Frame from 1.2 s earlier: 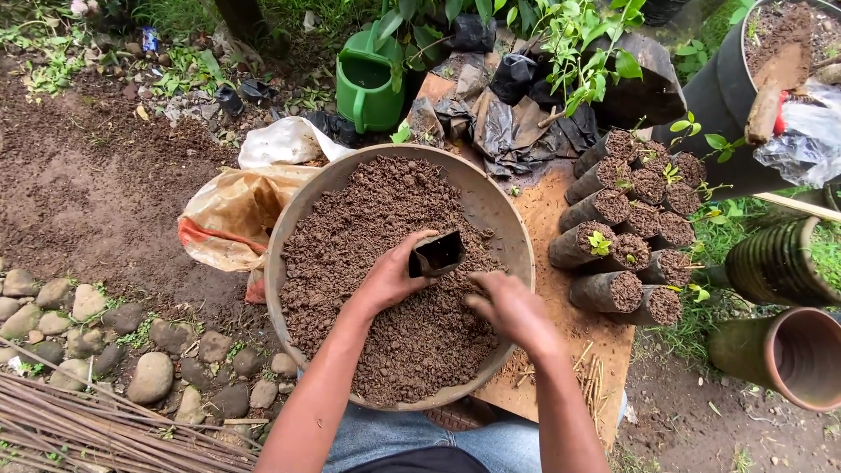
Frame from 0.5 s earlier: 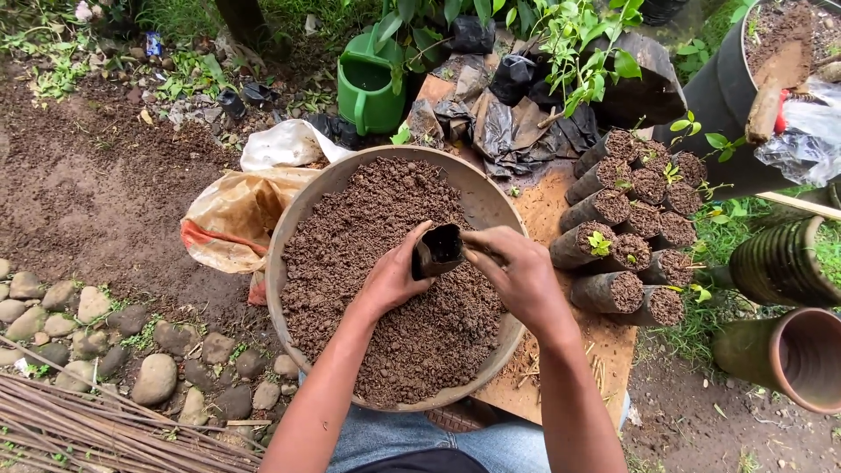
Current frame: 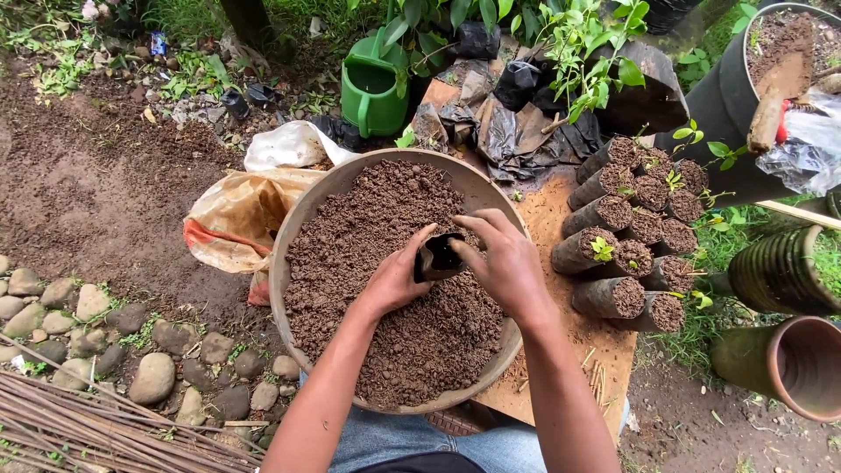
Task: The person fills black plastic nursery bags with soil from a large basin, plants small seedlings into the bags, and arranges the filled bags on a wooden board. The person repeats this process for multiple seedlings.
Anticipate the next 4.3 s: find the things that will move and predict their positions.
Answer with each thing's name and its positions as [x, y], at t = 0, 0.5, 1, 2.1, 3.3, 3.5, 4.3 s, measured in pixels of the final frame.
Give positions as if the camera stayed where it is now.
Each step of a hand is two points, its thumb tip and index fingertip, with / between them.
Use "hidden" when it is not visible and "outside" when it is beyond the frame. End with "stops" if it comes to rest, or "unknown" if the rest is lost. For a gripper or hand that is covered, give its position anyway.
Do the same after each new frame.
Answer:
left hand: [431, 293]/[437, 230] [435, 289]/[442, 234] [429, 280]/[427, 224] [438, 240]/[432, 235] [432, 230]/[433, 229] [441, 228]/[442, 232] [457, 304]/[435, 215]
right hand: [452, 246]/[453, 224] [456, 238]/[451, 228] [449, 291]/[459, 275] [484, 263]/[484, 240] [456, 266]/[461, 274] [455, 273]/[461, 276] [465, 262]/[459, 242]

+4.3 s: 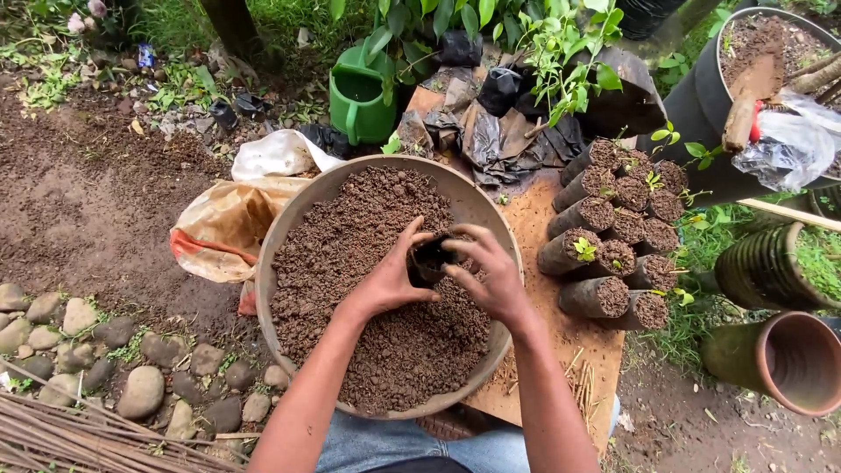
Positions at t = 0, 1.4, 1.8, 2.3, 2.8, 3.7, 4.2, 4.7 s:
left hand: [442, 307]/[420, 219] [435, 292]/[432, 235] [428, 291]/[423, 225] [421, 290]/[421, 223] [416, 293]/[424, 228] [417, 295]/[430, 232] [405, 289]/[420, 226] [407, 285]/[415, 228]
right hand: [450, 266]/[443, 245] [446, 254]/[438, 235] [445, 253]/[437, 228] [426, 318]/[430, 302] [442, 316]/[435, 300] [446, 252]/[436, 229] [438, 332]/[433, 317] [468, 269]/[465, 248]

